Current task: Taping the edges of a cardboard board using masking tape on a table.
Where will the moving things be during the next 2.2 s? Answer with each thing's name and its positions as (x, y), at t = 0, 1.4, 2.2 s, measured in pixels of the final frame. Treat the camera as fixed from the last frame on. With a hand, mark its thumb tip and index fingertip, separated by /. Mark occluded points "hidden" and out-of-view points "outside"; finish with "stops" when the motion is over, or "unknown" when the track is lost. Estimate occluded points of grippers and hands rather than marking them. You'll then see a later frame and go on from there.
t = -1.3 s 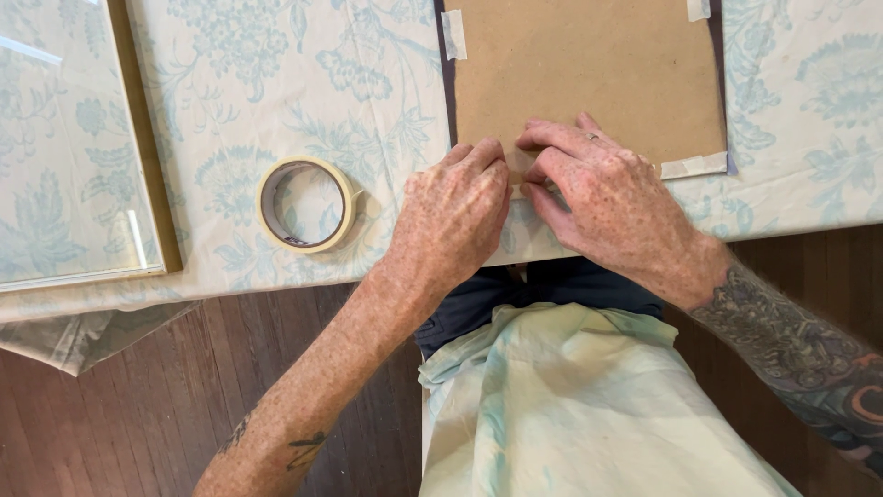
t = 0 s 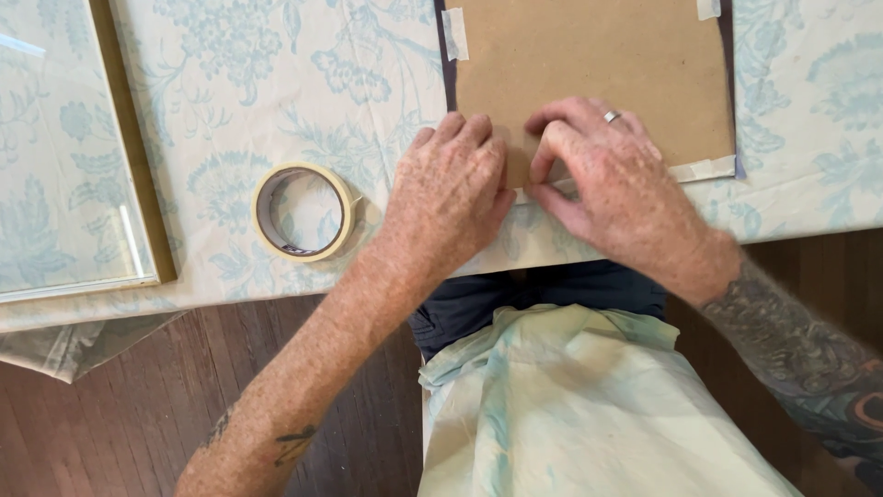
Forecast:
left hand: (513, 187)/(490, 162) (500, 161)/(494, 160) (489, 168)/(493, 169)
right hand: (535, 193)/(544, 177) (529, 209)/(528, 204) (530, 196)/(540, 189)

